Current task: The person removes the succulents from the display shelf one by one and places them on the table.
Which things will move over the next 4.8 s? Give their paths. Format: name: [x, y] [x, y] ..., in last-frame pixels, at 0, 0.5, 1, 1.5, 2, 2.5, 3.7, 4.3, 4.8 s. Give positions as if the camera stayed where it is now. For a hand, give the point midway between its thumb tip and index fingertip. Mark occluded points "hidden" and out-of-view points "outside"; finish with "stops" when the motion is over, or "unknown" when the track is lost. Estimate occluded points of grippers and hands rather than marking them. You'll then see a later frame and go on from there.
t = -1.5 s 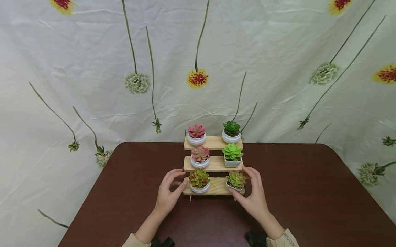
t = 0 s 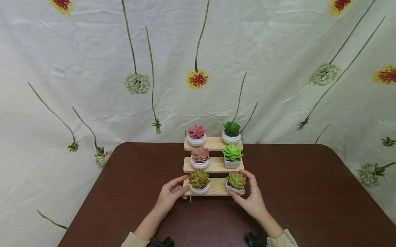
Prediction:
yellow-green succulent in square white pot: [236, 182] [236, 182] [232, 185] [227, 192] [219, 201] [213, 206] [201, 217] [198, 214] [195, 214]
right hand: [227, 181] [227, 181] [223, 184] [217, 190] [209, 200] [203, 204] [192, 215] [189, 212] [186, 211]

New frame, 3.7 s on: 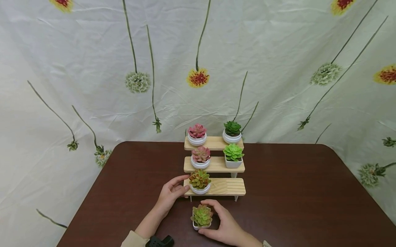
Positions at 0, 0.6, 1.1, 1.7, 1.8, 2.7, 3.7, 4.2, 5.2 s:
right hand: [193, 214] [189, 211] [186, 211] [187, 211] [188, 209] [196, 195] [197, 184] [195, 183] [198, 185]

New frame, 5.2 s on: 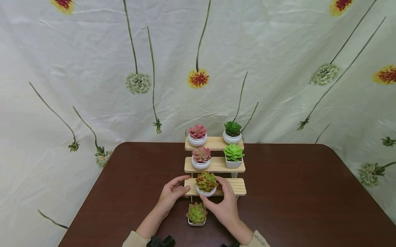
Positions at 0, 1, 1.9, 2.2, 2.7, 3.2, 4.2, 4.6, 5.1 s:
red-tipped succulent in round white pot: [206, 184] [212, 190] [220, 200] [221, 203] [224, 209] [221, 211] stops
right hand: [199, 185] [204, 191] [212, 201] [214, 203] [214, 210] [212, 212] stops

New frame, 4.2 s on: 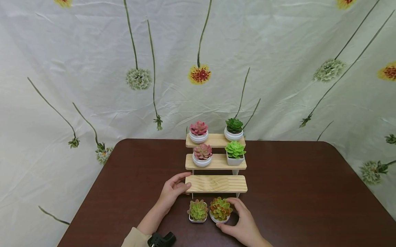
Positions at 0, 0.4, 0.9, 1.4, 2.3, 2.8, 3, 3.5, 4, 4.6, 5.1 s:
right hand: [212, 210] [212, 210] [211, 208] [214, 204] [220, 189] [225, 178] [225, 174] [228, 168] [229, 166] [231, 160] [228, 157]

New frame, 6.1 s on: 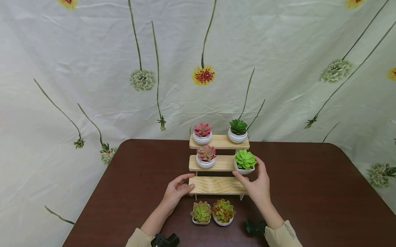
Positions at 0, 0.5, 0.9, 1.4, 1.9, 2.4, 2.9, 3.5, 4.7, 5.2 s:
bright green succulent in square white pot: [244, 162] [246, 172] [247, 177] [248, 185] [251, 193] [251, 202] [250, 207] [248, 210] stops
right hand: [235, 163] [236, 173] [236, 178] [237, 186] [240, 193] [239, 200] [238, 206] [236, 209] stops

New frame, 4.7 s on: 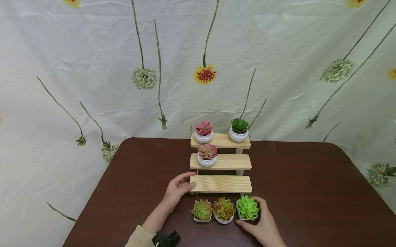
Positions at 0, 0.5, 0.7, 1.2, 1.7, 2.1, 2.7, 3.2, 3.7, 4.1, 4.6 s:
right hand: [236, 208] [235, 208] [235, 207] [234, 205] [234, 204] [234, 201] [233, 198] [232, 193] [228, 187] [225, 182] [221, 176]

